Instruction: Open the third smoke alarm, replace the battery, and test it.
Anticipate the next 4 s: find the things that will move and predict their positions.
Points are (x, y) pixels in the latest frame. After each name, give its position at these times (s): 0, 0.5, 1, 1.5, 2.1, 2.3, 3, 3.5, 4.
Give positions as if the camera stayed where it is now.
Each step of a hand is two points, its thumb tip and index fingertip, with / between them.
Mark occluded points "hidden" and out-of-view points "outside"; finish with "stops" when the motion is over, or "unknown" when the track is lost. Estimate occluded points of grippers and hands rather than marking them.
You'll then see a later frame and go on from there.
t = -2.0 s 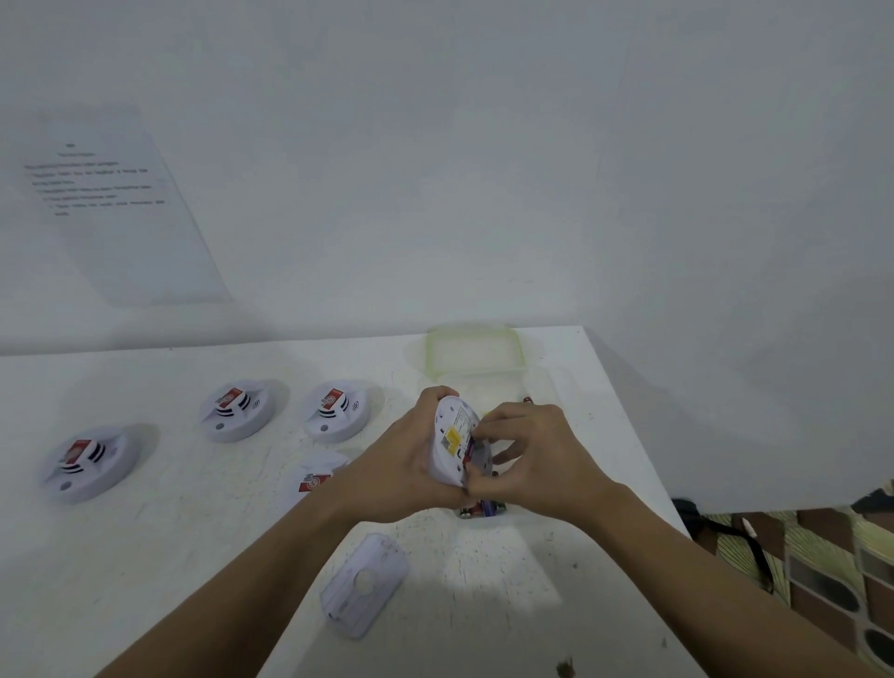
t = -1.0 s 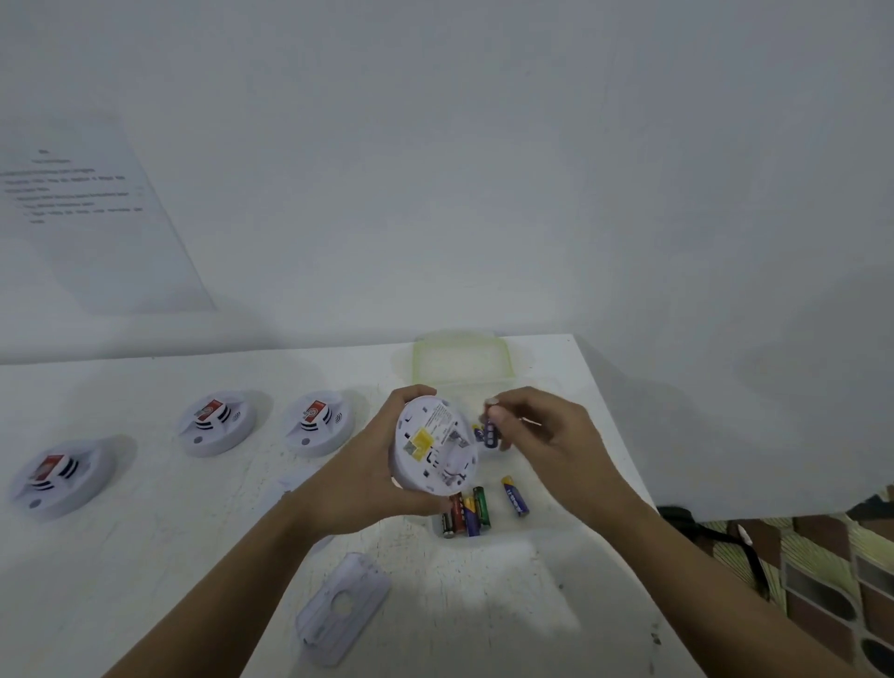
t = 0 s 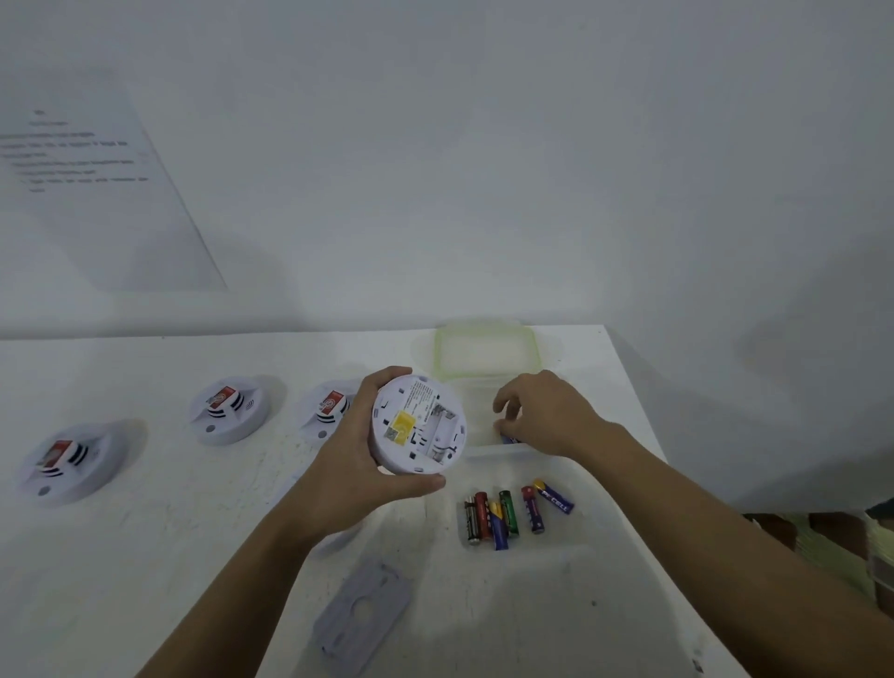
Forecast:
white round smoke alarm: (418, 425) (417, 419) (408, 425) (410, 453) (418, 451) (422, 439) (421, 412) (419, 417) (406, 447)
blue and yellow battery: (498, 426) (483, 415) (467, 401) (442, 463) (444, 468) (449, 456) (443, 422) (446, 428) hidden
black battery: hidden hidden hidden hidden hidden hidden (504, 420) (485, 382) (428, 463)
left hand: (444, 485)/(415, 378) (441, 474)/(415, 370) (443, 485)/(406, 377) (450, 518)/(406, 398) (450, 513)/(418, 393) (448, 505)/(424, 388) (445, 468)/(418, 366) (444, 473)/(419, 374) (445, 510)/(420, 403)
right hand: (495, 421)/(496, 408) (498, 423)/(493, 417) (479, 386)/(484, 379) (451, 439)/(450, 428) (457, 445)/(448, 453) (505, 394)/(498, 403) (503, 435)/(501, 423) (492, 376)/(491, 362) (441, 471)/(431, 454)

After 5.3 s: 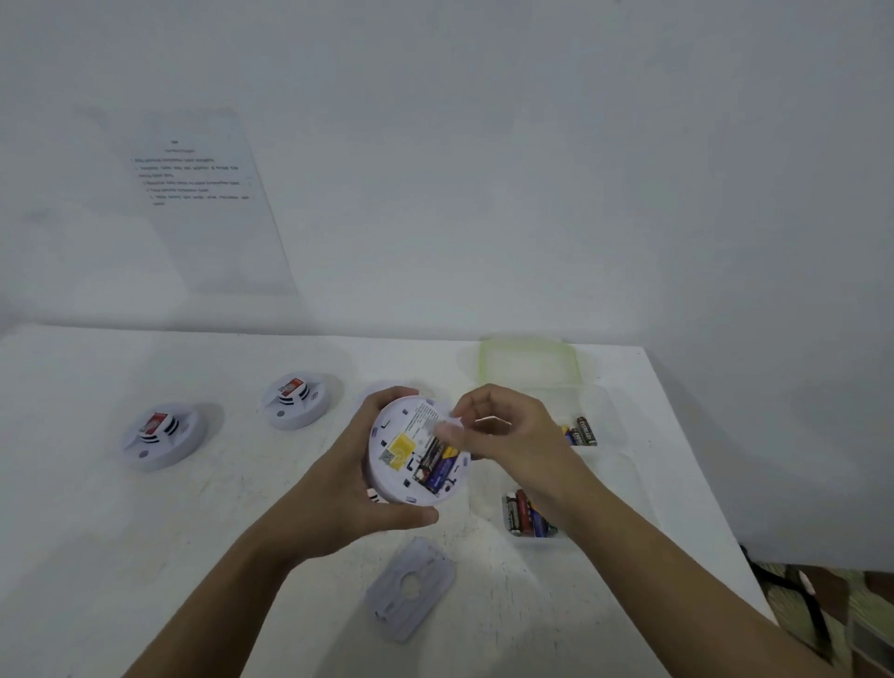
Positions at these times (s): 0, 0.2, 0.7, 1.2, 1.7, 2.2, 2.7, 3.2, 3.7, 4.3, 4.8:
white round smoke alarm: (418, 450) (357, 473) (314, 496) (317, 488) (338, 461) (347, 445) (345, 440) (357, 436) (326, 422) (254, 380) (217, 414)
white plastic cover plate with hole: (411, 587) (411, 587) (406, 586) (409, 520) (393, 433) (352, 442) (353, 437) (363, 434) (347, 419) hidden hidden
blue and yellow battery: (443, 468) (382, 486) (339, 508) (342, 499) (365, 472) hidden hidden hidden hidden hidden hidden
black battery: (429, 461) (369, 479) (327, 501) (329, 492) (352, 465) hidden hidden hidden hidden hidden hidden
left hand: (438, 512)/(419, 398) (373, 540)/(361, 425) (330, 562)/(319, 448) (337, 554)/(320, 440) (363, 520)/(342, 413) (370, 497)/(352, 399) (372, 487)/(355, 386) (385, 482)/(370, 386) (366, 473)/(342, 368) (256, 428)/(243, 343) (205, 443)/(215, 383)
right hand: (437, 431)/(456, 420) (437, 443)/(438, 450) (425, 618)/(400, 549) (421, 518)/(421, 526) (393, 426)/(377, 410) (349, 466)/(343, 432) (334, 454)/(349, 403) (339, 443)/(366, 399) (339, 385)/(337, 382) (304, 367)/(294, 330) (230, 442)/(238, 383)

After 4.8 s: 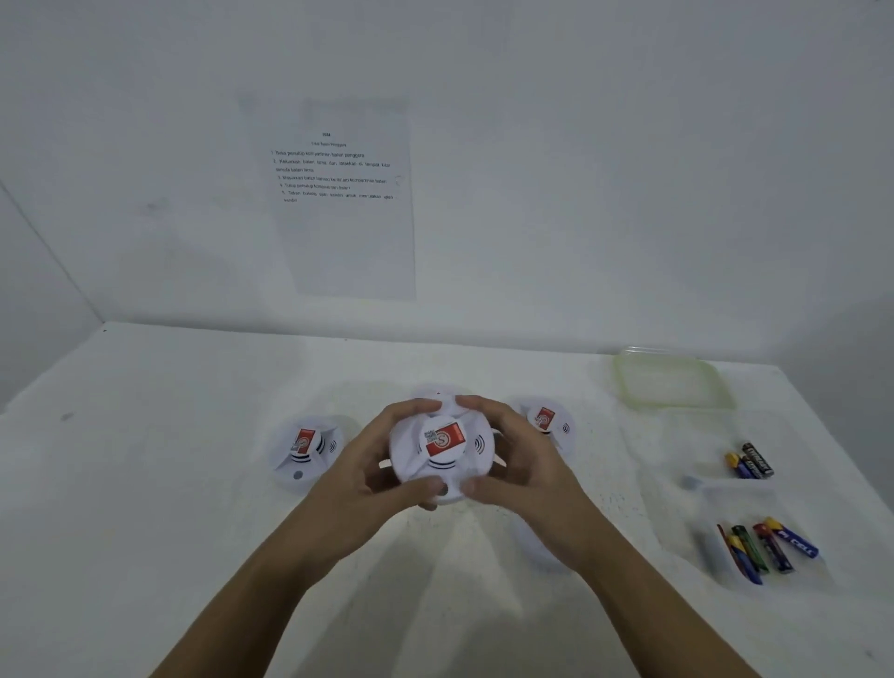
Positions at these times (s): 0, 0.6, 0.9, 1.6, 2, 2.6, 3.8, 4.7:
white round smoke alarm: (443, 447) (441, 466) (442, 459) (437, 455) (431, 474) (428, 495) (434, 491) (431, 499)
left hand: (441, 482)/(438, 413) (445, 505)/(435, 436) (447, 498)/(437, 429) (439, 492)/(432, 423) (432, 510)/(428, 443) (424, 532)/(418, 465) (431, 530)/(419, 459) (430, 537)/(418, 468)
right hand: (458, 480)/(457, 412) (440, 525)/(451, 429) (442, 516)/(453, 424) (449, 495)/(454, 421) (437, 510)/(447, 442) (429, 533)/(441, 471) (443, 524)/(449, 466) (441, 521)/(445, 470)

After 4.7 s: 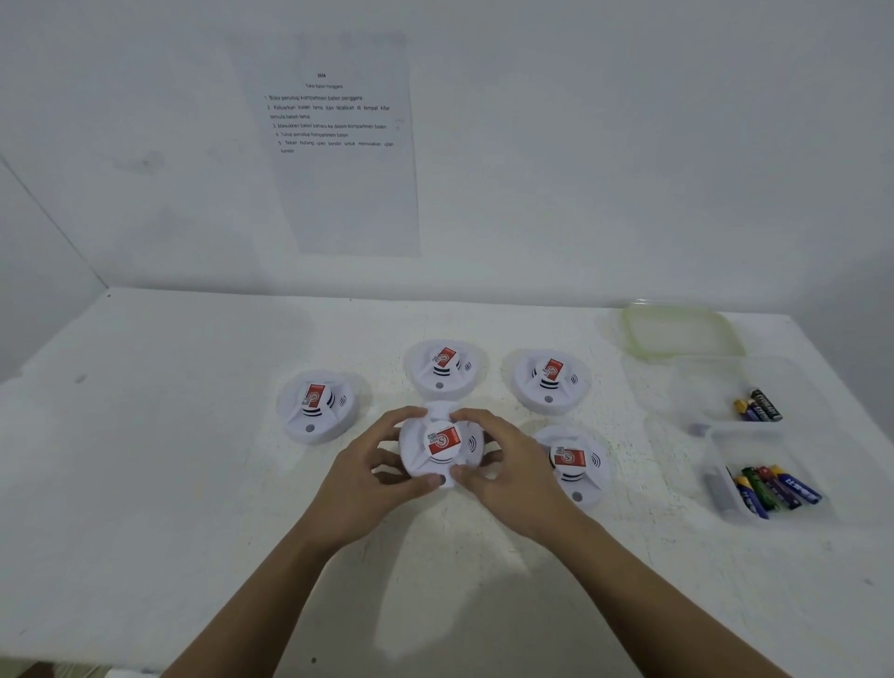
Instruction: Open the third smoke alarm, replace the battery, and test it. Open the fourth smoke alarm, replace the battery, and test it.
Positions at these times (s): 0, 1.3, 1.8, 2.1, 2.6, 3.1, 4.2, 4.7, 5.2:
white round smoke alarm: (443, 368) (443, 338) (486, 309) (585, 352) (874, 434) outside (887, 451) (868, 437) (865, 436)
white plastic cover plate with hole: hidden hidden (499, 338) (565, 374) (723, 421) (784, 482) (741, 434) (733, 424) (730, 422)
left hand: (442, 479)/(428, 414) (459, 378)/(446, 334) (471, 335)/(475, 316) (522, 360)/(539, 315) (745, 507)/(672, 356) (783, 550)/(729, 415) (721, 504)/(664, 377) (722, 479)/(661, 366) (702, 483)/(663, 366)
right hand: (452, 465)/(454, 417) (479, 361)/(468, 344) (496, 349)/(508, 299) (562, 365)/(572, 333) (719, 386)/(720, 383) (765, 472)/(756, 417) (704, 454)/(679, 391) (693, 425)/(699, 381) (693, 441)/(691, 379)

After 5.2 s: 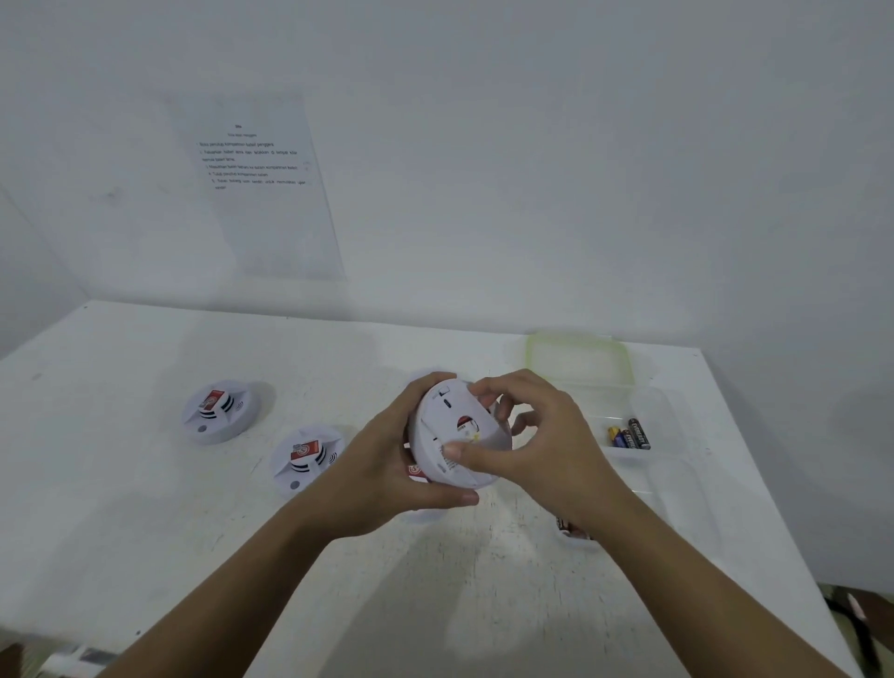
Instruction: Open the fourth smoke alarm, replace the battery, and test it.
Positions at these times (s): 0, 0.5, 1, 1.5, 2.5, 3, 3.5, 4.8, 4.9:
white round smoke alarm: (455, 433) (446, 449) (389, 456) (397, 469) (511, 461) (534, 461) (534, 458) (544, 454) (545, 452)
white plastic cover plate with hole: (465, 431) (464, 447) (476, 452) (470, 535) (475, 551) stops
red battery: hidden hidden (380, 442) (384, 455) (511, 450) (538, 446) (545, 438) hidden hidden
black battery: hidden hidden (372, 431) (377, 442) (494, 434) (517, 435) (516, 430) (525, 427) (527, 426)
left hand: (471, 490)/(459, 382) (473, 505)/(457, 397) (411, 516)/(387, 412) (419, 533)/(392, 419) (538, 527)/(510, 407) (564, 519)/(542, 418) (564, 517)/(535, 410) (565, 523)/(543, 406) (569, 519)/(547, 403)
right hand: (446, 448)/(468, 394) (439, 456)/(461, 415) (483, 447)/(466, 438) (471, 539)/(464, 534) (504, 459)/(519, 427) (520, 437)/(542, 433) (526, 427)/(550, 423) (605, 437)/(603, 432) (584, 428)/(581, 423)

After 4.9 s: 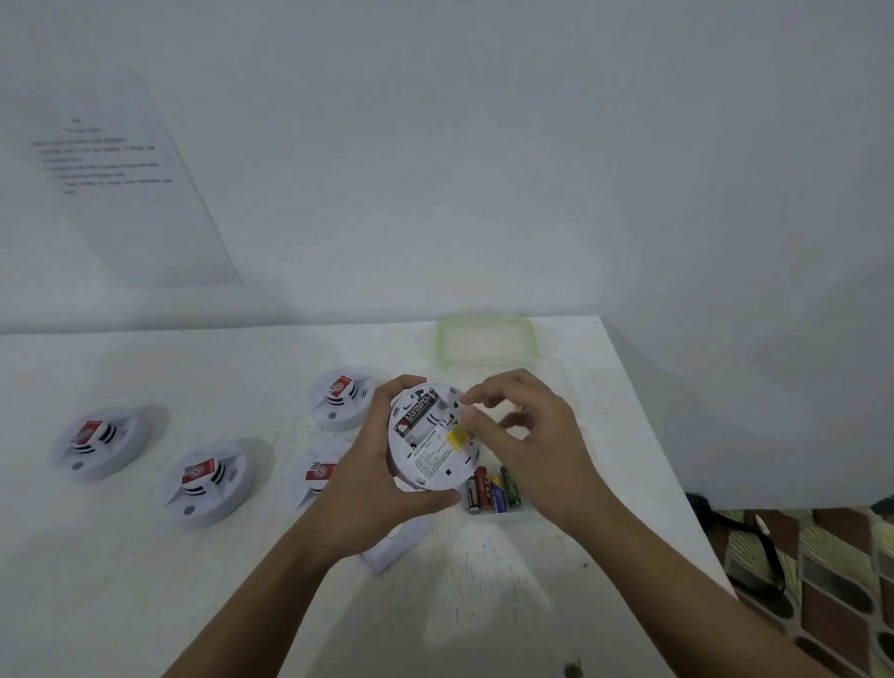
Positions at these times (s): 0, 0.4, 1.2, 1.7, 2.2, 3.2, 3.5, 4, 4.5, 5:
white round smoke alarm: (433, 436) (423, 438) (444, 451) (457, 447) (427, 439) (413, 393) (409, 381) (409, 406) (400, 407) (414, 405)
black battery: (415, 412) (408, 410) (432, 433) (455, 408) (487, 434) (541, 478) (541, 478) hidden hidden hidden
blue and yellow battery: (521, 409) (521, 409) (521, 409) (521, 409) (521, 409) (492, 374) (482, 362) (418, 375) (396, 398) (402, 397)
left hand: (461, 497)/(431, 388) (454, 489)/(419, 390) (471, 502)/(459, 409) (482, 502)/(467, 396) (453, 494)/(427, 395) (435, 447)/(410, 351) (438, 436)/(401, 340) (442, 456)/(400, 359) (443, 455)/(397, 362) (451, 454)/(412, 365)
right hand: (464, 407)/(460, 403) (404, 427)/(422, 399) (436, 436)/(429, 416) (463, 407)/(454, 404) (525, 441)/(524, 446) (520, 401)/(511, 393) (489, 339)/(482, 345) (439, 349)/(434, 349) (419, 366)/(417, 365) (418, 373)/(413, 384)

